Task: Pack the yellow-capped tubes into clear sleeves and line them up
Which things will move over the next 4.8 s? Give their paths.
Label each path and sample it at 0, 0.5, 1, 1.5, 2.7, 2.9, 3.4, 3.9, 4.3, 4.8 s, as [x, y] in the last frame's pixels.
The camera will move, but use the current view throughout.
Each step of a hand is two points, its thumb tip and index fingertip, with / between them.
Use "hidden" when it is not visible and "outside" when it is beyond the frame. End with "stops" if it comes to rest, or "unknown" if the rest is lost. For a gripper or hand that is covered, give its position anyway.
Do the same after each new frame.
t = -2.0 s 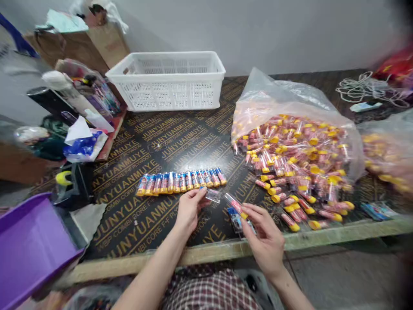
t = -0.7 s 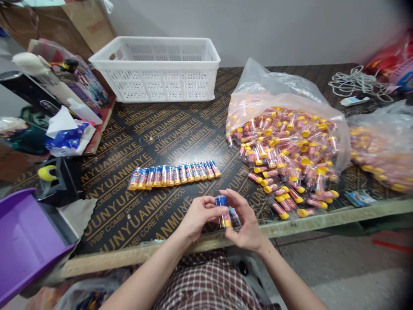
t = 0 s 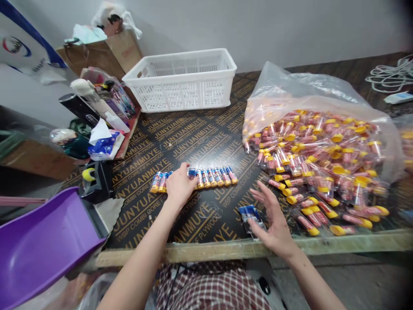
yellow-capped pink tube: [277, 184] [278, 186] [277, 198] [258, 204] [239, 213] [242, 219] [245, 223] [221, 196] [199, 178] hidden
clear sleeve with blue top: hidden hidden [252, 221] [231, 202] [232, 202] [239, 211] [242, 217] [220, 191] [198, 173] hidden
left hand: [195, 176]/[191, 167] [237, 202]/[233, 201] [243, 212]/[243, 213] [231, 203]/[223, 193] [234, 198]/[229, 193] [245, 210]/[241, 207] [251, 219]/[245, 214] [227, 193]/[224, 192] [199, 173]/[195, 165] [231, 203]/[228, 201]
right hand: [252, 217]/[262, 188] [273, 189]/[269, 179] [274, 199]/[271, 185] [264, 214]/[259, 202] [251, 224]/[244, 208] [249, 229]/[251, 198] [250, 236]/[251, 200] [263, 208]/[271, 183] [287, 194]/[297, 190] [288, 196]/[290, 189]

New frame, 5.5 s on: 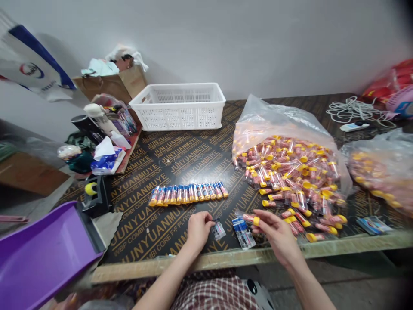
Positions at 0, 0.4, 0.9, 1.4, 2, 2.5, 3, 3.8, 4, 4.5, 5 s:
yellow-capped pink tube: [252, 220] [235, 227] [231, 212] [222, 197] [226, 203] [228, 205] [228, 207] [200, 188] [200, 189] hidden hidden
clear sleeve with blue top: [217, 228] [213, 229] [208, 204] [209, 192] [223, 202] [226, 206] [226, 208] [199, 185] [198, 186] hidden hidden
yellow-capped pink tube: [268, 203] [268, 203] [268, 203] [268, 203] [268, 203] [268, 203] [268, 203] [268, 203] [268, 203] [266, 203] [249, 201]
left hand: [212, 221]/[213, 222] [204, 222]/[209, 222] [208, 200]/[204, 201] [205, 188]/[203, 193] [228, 202]/[227, 204] [231, 206]/[226, 209] [233, 208]/[230, 210] [204, 188]/[199, 180] [200, 187]/[196, 179] [208, 219]/[206, 217] [206, 214]/[204, 216]
right hand: [257, 219]/[254, 212] [242, 223]/[238, 218] [241, 216]/[237, 210] [234, 211]/[225, 205] [232, 220]/[229, 190] [232, 226]/[230, 193] [232, 227]/[232, 193] [245, 206]/[247, 185] [256, 202]/[254, 193] [265, 206]/[261, 202] [248, 203]/[245, 198]

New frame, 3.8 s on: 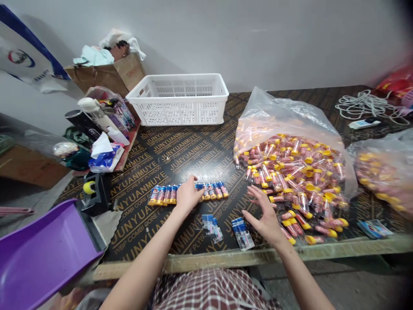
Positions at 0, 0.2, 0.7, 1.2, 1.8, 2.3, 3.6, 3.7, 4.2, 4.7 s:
yellow-capped pink tube: [270, 206] [270, 206] [267, 205] [250, 205] [232, 202] [223, 206] [214, 203] [206, 193] hidden hidden
clear sleeve with blue top: [209, 223] [209, 223] [210, 224] [209, 221] [208, 193] [209, 195] [212, 196] [205, 188] hidden hidden
yellow-capped pink tube: hidden hidden hidden hidden [266, 191] [266, 191] [266, 191] [266, 191] [277, 209] [257, 201]
clear sleeve with blue top: [215, 232] [215, 232] [215, 232] [215, 232] [215, 232] [215, 232] [215, 232] [215, 232] [215, 232] [217, 221]
left hand: [204, 189]/[199, 181] [201, 187]/[196, 179] [208, 219]/[205, 218] [206, 215]/[203, 217] [208, 193]/[205, 194] [205, 189]/[204, 193] [222, 201]/[219, 197] [213, 193]/[209, 185] [212, 195]/[209, 196] [214, 218]/[210, 220]
right hand: [246, 209]/[249, 189] [258, 205]/[255, 195] [266, 208]/[262, 203] [250, 206]/[247, 201] [240, 214]/[239, 206] [232, 220]/[228, 209] [233, 223]/[239, 192] [238, 218]/[245, 190] [273, 211]/[266, 200] [258, 201]/[257, 191]

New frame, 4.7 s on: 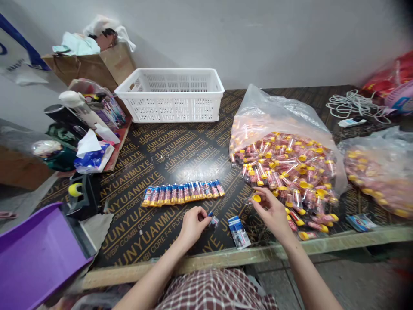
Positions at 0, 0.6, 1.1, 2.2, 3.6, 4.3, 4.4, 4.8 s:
yellow-capped pink tube: [254, 200] [228, 202] [229, 202] [221, 204] [221, 221] [208, 191] [208, 191] hidden
clear sleeve with blue top: [213, 220] [207, 196] [207, 199] [202, 199] [219, 215] [207, 184] [207, 185] hidden
clear sleeve with blue top: hidden hidden hidden hidden hidden [231, 200] [233, 201] [219, 202]
left hand: [210, 217]/[207, 220] [204, 192]/[200, 193] [204, 193]/[198, 194] [197, 190]/[197, 197] [224, 207]/[225, 208] [210, 181]/[204, 180] [210, 181]/[204, 177] [229, 206]/[220, 205]
right hand: [254, 199]/[253, 190] [236, 212]/[234, 204] [237, 213]/[235, 205] [231, 219]/[225, 209] [228, 231]/[226, 200] [239, 207]/[243, 189] [240, 207]/[243, 190] [248, 198]/[245, 190]

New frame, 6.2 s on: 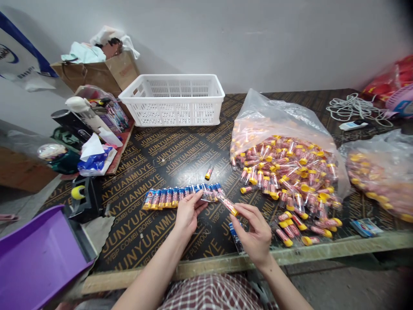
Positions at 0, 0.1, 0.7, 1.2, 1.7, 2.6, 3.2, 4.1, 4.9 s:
yellow-capped pink tube: [227, 204] [227, 204] [219, 215] [225, 219] [228, 223] [213, 192] [213, 192] hidden hidden
clear sleeve with blue top: [208, 195] [209, 196] [213, 202] [223, 212] [226, 217] [212, 188] [212, 188] hidden hidden
yellow-capped pink tube: [210, 172] [210, 172] [210, 172] [210, 172] [210, 172] [210, 172] [218, 158] [247, 199] [231, 210]
clear sleeve with blue top: hidden hidden hidden hidden hidden [239, 235] [240, 235] [215, 212] [209, 201]
left hand: [203, 192]/[201, 194] [203, 191]/[202, 194] [219, 202]/[212, 194] [230, 215]/[228, 212] [233, 216]/[229, 220] [237, 236]/[232, 229] [236, 229]/[234, 229] [215, 215]/[207, 206] [205, 196]/[203, 199]
right hand: [236, 217]/[234, 208] [236, 217]/[234, 207] [230, 223]/[224, 208] [232, 229]/[232, 198] [233, 235]/[233, 200] [209, 176]/[206, 155] [219, 164]/[214, 154] [245, 202]/[243, 190] [239, 222]/[235, 211]

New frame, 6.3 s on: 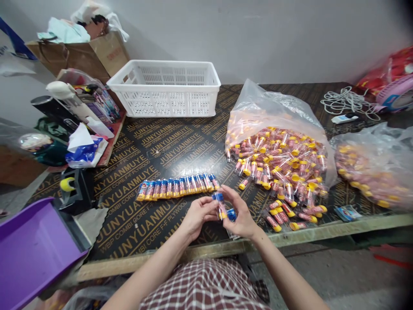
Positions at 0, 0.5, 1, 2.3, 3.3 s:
yellow-capped pink tube: [221, 208] [215, 180] stops
clear sleeve with blue top: [219, 202] [213, 177] stops
yellow-capped pink tube: [244, 183] [244, 183] [247, 186] [213, 198] [220, 209]
clear sleeve with blue top: hidden [231, 222] [232, 222] [201, 188] [218, 204]
left hand: [219, 201]/[219, 202] [227, 220]/[224, 216] [224, 217]/[223, 217] [203, 183]/[203, 186] [226, 209]/[227, 208]
right hand: [226, 215]/[223, 185] [218, 189]/[209, 168] [248, 190]/[241, 187] [225, 210]/[217, 201] [225, 220]/[223, 188]

